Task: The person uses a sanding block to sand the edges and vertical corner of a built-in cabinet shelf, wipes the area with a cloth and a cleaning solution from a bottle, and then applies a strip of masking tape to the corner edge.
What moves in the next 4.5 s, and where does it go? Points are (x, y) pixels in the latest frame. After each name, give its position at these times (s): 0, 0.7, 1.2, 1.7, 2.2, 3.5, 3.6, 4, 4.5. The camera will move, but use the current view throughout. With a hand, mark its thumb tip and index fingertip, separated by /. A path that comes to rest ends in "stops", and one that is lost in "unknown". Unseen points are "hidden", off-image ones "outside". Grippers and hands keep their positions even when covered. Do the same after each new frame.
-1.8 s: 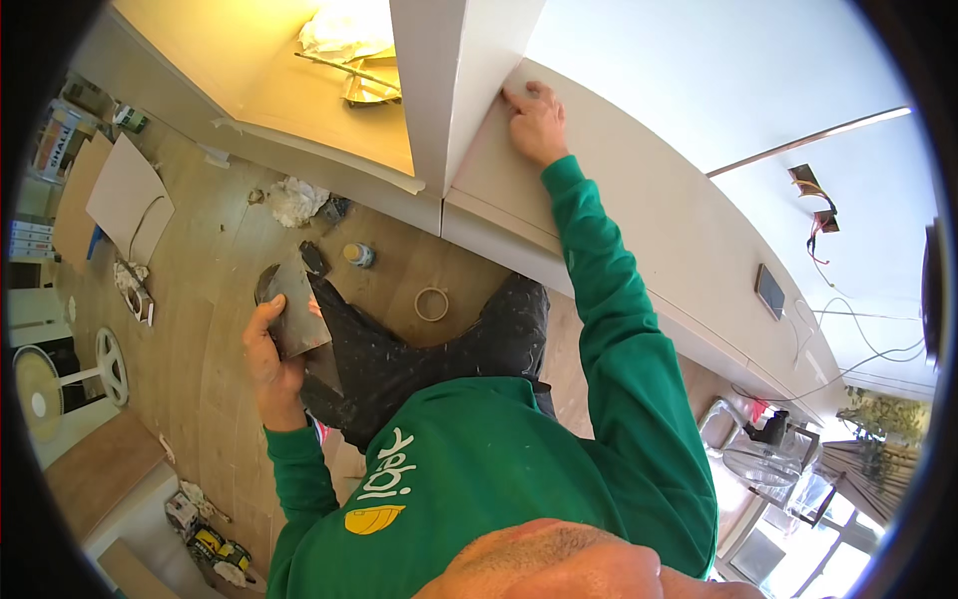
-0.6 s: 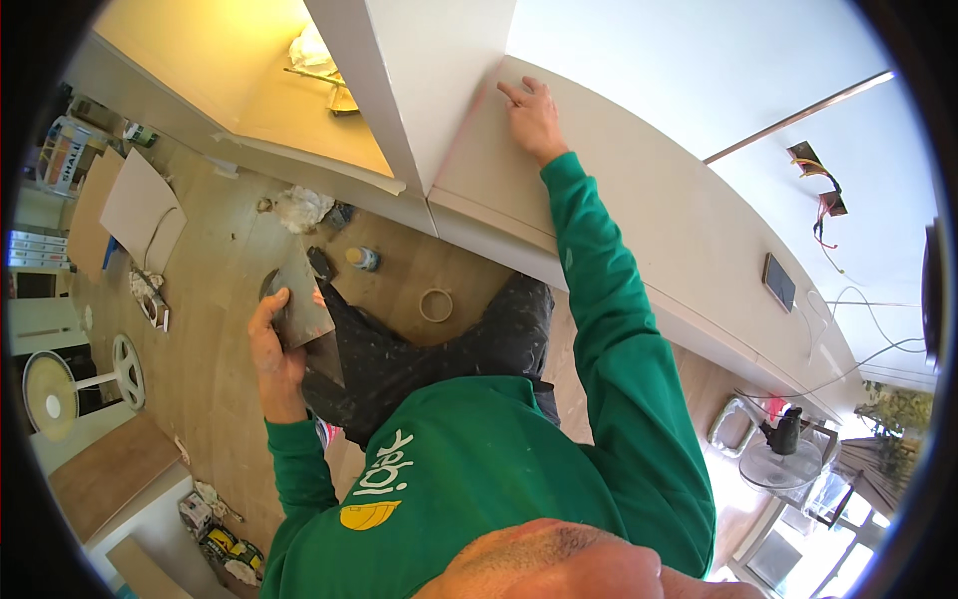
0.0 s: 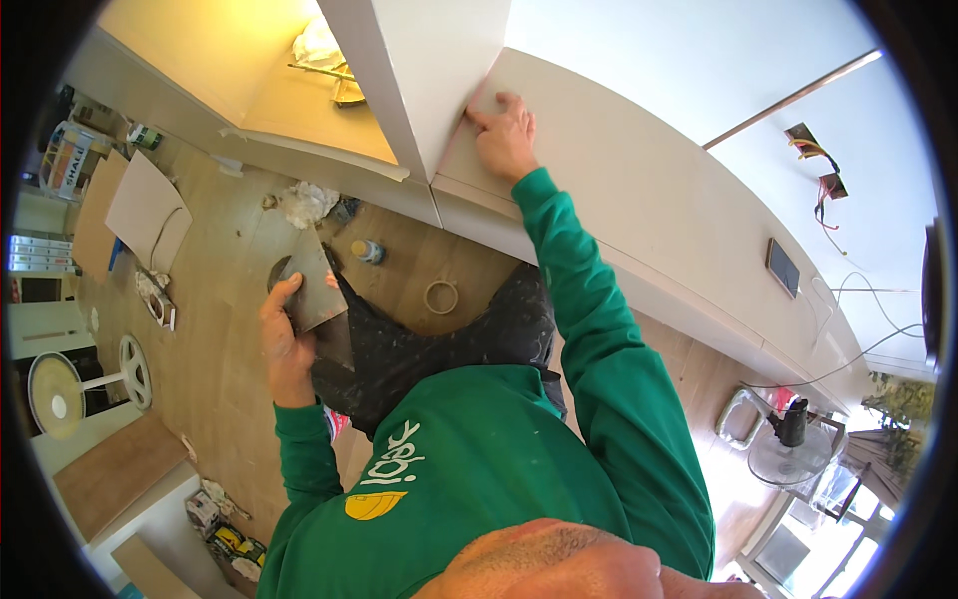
metal scraper blade with pink filler: (314, 288) (359, 254) (306, 303) (294, 314) (293, 312) (342, 258) (350, 258) (361, 266) (372, 258)
dark gray metal scraper blade: (335, 341) (405, 293) (534, 100) (515, 93) (527, 89) (521, 193) (509, 207) (467, 240) (434, 261)
left hand: (295, 273)/(304, 266) (339, 243)/(361, 228) (278, 299)/(289, 281) (270, 313)/(277, 302) (267, 309)/(274, 300) (310, 252)/(335, 242) (321, 252)/(347, 240) (329, 257)/(353, 243) (352, 248)/(367, 228)
right hand: (480, 131)/(463, 112) (433, 333)/(441, 267) (544, 81)/(543, 95) (519, 81)/(525, 87) (533, 74)/(537, 82) (537, 185)/(533, 170) (525, 205)/(523, 184) (481, 248)/(479, 227) (440, 293)/(436, 255)

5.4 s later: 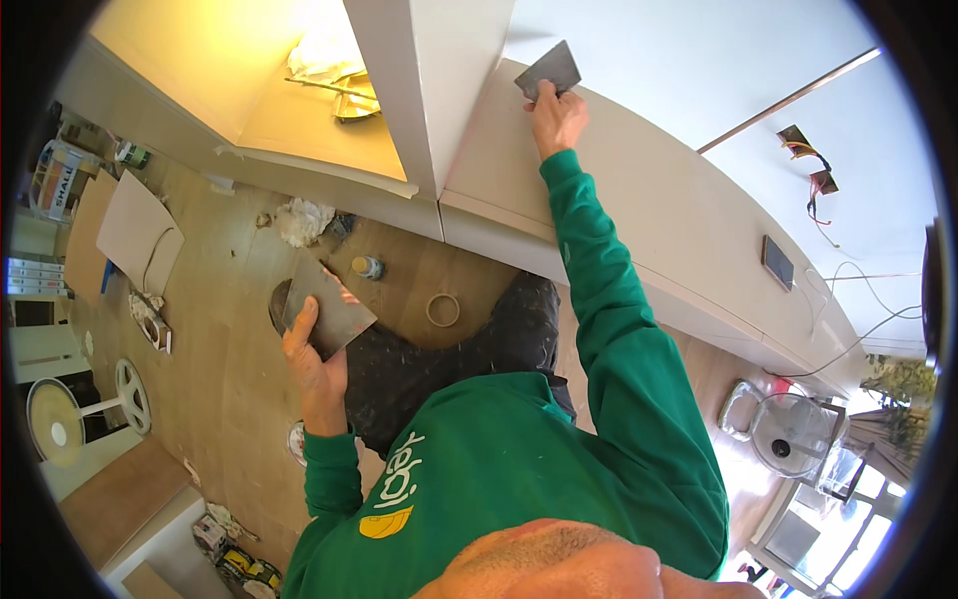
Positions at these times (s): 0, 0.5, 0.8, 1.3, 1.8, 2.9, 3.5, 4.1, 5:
metal scraper blade with pink filler: (326, 308) (319, 312) (317, 315) (311, 325) (314, 330) (316, 327) (309, 334) stops
dark gray metal scraper blade: (548, 72) (525, 65) (523, 71) (515, 84) (516, 95) (520, 76) (532, 91) (529, 67) (539, 86)
left hand: (307, 299)/(317, 279) (302, 305)/(313, 285) (301, 309)/(308, 292) (296, 321)/(301, 303) (296, 327)/(302, 308) (298, 323)/(303, 307) (291, 330)/(297, 310) (290, 329)/(295, 311) (287, 335)/(292, 320)
right hand: (545, 83)/(537, 102) (518, 77)/(515, 96) (516, 79)/(509, 91) (505, 93)/(496, 106) (506, 109)/(500, 124) (512, 77)/(516, 88) (522, 101)/(528, 113) (517, 74)/(522, 84) (539, 94)/(542, 98)

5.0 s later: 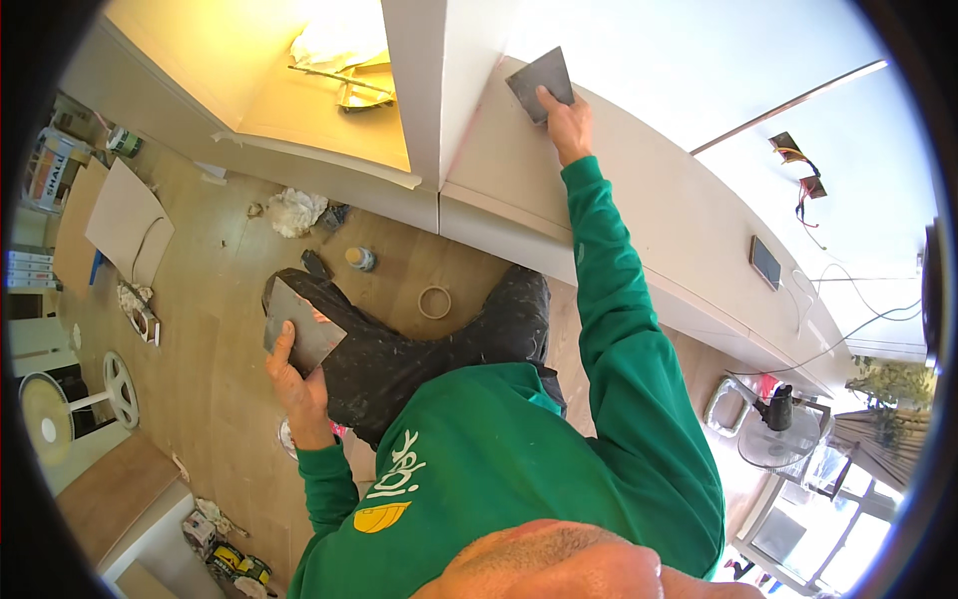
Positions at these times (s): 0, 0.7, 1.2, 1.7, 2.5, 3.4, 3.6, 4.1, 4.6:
metal scraper blade with pink filler: (304, 326) (306, 320) (301, 323) (303, 321) (303, 321) (401, 272) (396, 264) (326, 279) (309, 307)
dark gray metal scraper blade: (540, 84) (525, 87) (539, 88) (525, 83) (539, 75) (505, 232) (497, 241) (564, 154) (525, 59)
left hand: (285, 324)/(288, 308) (288, 315)/(294, 300) (285, 320)/(290, 303) (286, 317)/(291, 301) (285, 320)/(290, 302) (387, 264)/(397, 238) (383, 259)/(394, 229) (305, 280)/(308, 236) (288, 302)/(282, 272)
right hand: (540, 92)/(542, 95) (524, 96)/(534, 106) (535, 94)/(542, 105) (525, 97)/(535, 95) (538, 88)/(544, 89) (508, 252)/(502, 243) (497, 271)/(497, 266) (562, 166)/(559, 168) (527, 75)/(532, 66)

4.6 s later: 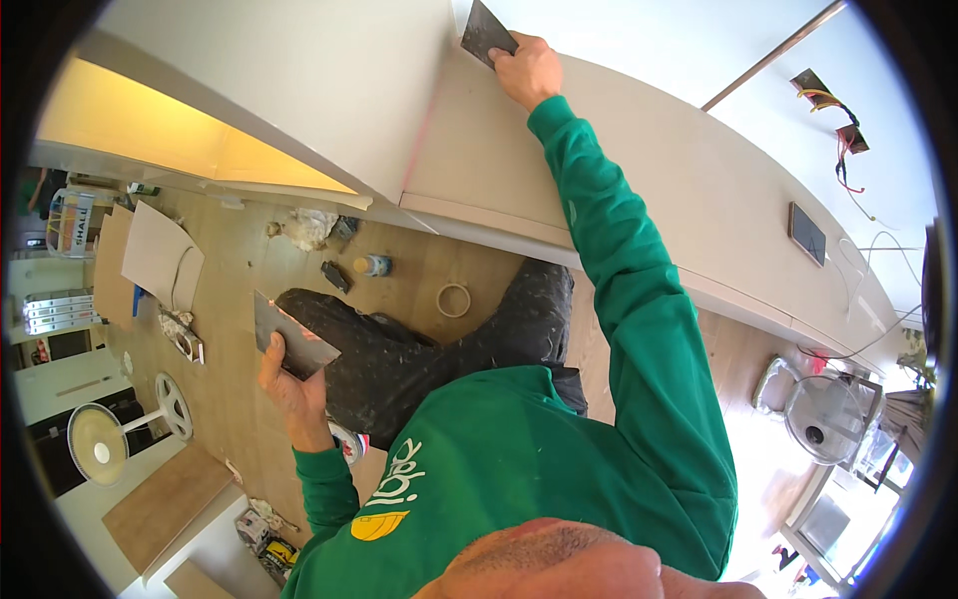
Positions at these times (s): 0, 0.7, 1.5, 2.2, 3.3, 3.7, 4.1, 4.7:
metal scraper blade with pink filler: (295, 335) (307, 338) (302, 340) (299, 339) (329, 322) (308, 332) (304, 323) (314, 316)
dark gray metal scraper blade: (486, 34) (462, 79) (487, 57) (490, 49) (427, 250) (379, 276) (382, 291) (354, 323)
left hand: (271, 335)/(269, 305) (283, 335)/(282, 307) (281, 339)/(278, 308) (278, 339)/(277, 310) (309, 322)/(324, 279) (293, 334)/(300, 298) (288, 322)/(294, 293) (287, 318)/(301, 294)
right hand: (491, 52)/(497, 40) (475, 94)/(475, 75) (488, 66)/(494, 70) (492, 59)/(499, 54) (438, 266)/(431, 250) (393, 296)/(383, 278) (389, 314)/(380, 305) (357, 353)/(354, 336)

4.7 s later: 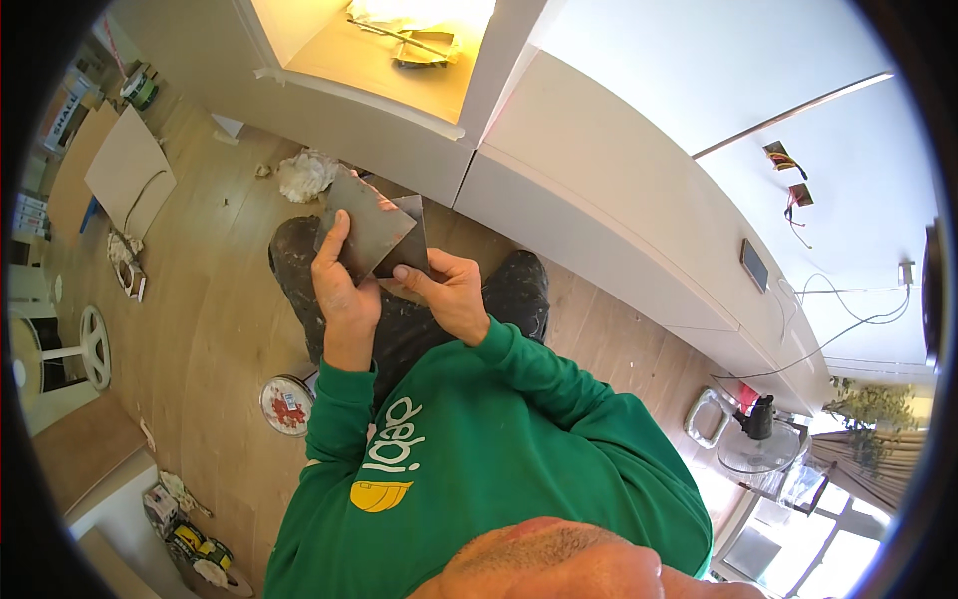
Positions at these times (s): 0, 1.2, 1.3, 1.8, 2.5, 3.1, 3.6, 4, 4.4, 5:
metal scraper blade with pink filler: (364, 223) (400, 195) (398, 188) (311, 229) (332, 231) (329, 239) (363, 199) (413, 179) (423, 180) (317, 223)
dark gray metal scraper blade: (406, 240) (411, 267) (408, 260) (334, 293) (353, 292) (352, 297) (377, 268) (415, 251) (421, 249) (332, 285)
left hand: (338, 215)/(353, 200) (378, 169)/(396, 179) (370, 166)/(388, 172) (286, 212)/(308, 206) (306, 212)/(325, 213) (305, 218)/(323, 215) (328, 183)/(348, 182) (386, 147)/(404, 165) (397, 145)/(415, 161) (287, 203)/(305, 201)
right hand: (400, 271)/(395, 256) (479, 209)/(452, 197) (488, 207)/(463, 194) (545, 85)/(529, 75) (535, 99)/(520, 80) (528, 102)/(512, 79) (530, 138)/(517, 113) (491, 196)/(472, 176) (504, 200)/(473, 186) (549, 80)/(536, 66)

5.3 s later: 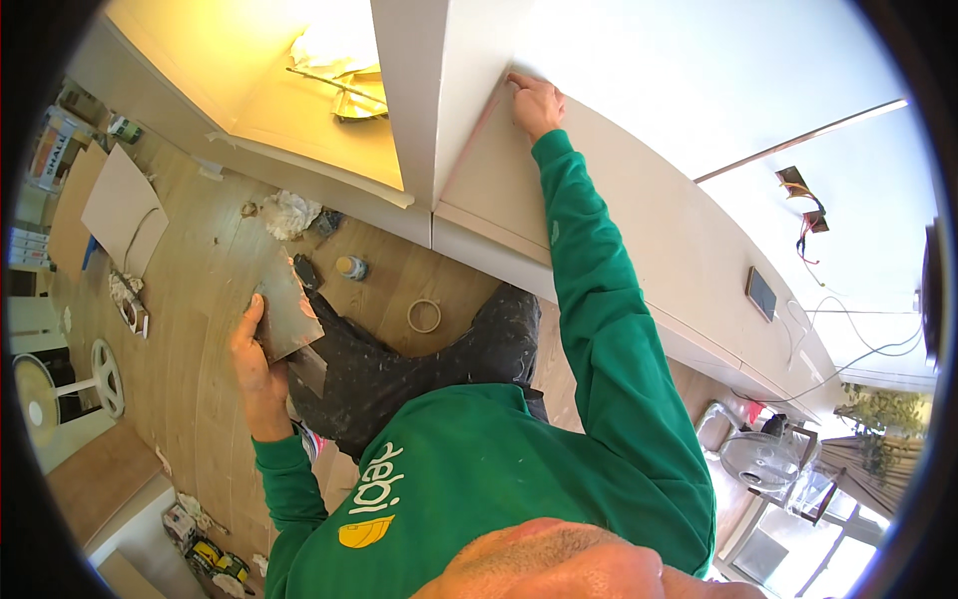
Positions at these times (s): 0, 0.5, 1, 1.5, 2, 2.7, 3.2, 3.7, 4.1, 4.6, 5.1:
metal scraper blade with pink filler: (286, 308) (291, 308) (286, 310) (293, 299) (291, 307) (302, 305) (333, 274) (292, 297) (234, 324) (267, 332) (262, 362)
dark gray metal scraper blade: (307, 370) (310, 366) (307, 369) (311, 360) (311, 368) (318, 365) (356, 338) (337, 335) (334, 333) (315, 322) (338, 373)
left hand: (252, 297)/(273, 288) (258, 298)/(277, 288) (255, 300)/(273, 291) (260, 287)/(279, 280) (260, 296)/(279, 288) (271, 294)/(291, 284) (291, 272)/(315, 260) (265, 305)/(281, 291) (223, 343)/(225, 322) (287, 349)/(277, 337) (241, 341)/(272, 348)
right hand: (522, 94)/(504, 76) (518, 115)/(501, 98) (523, 107)/(510, 80) (527, 114)/(511, 95) (518, 97)/(511, 73) (492, 162)/(476, 133) (422, 299)/(406, 254) (356, 386)/(344, 319) (350, 323)/(348, 298) (317, 303)/(319, 290) (331, 347)/(322, 335)

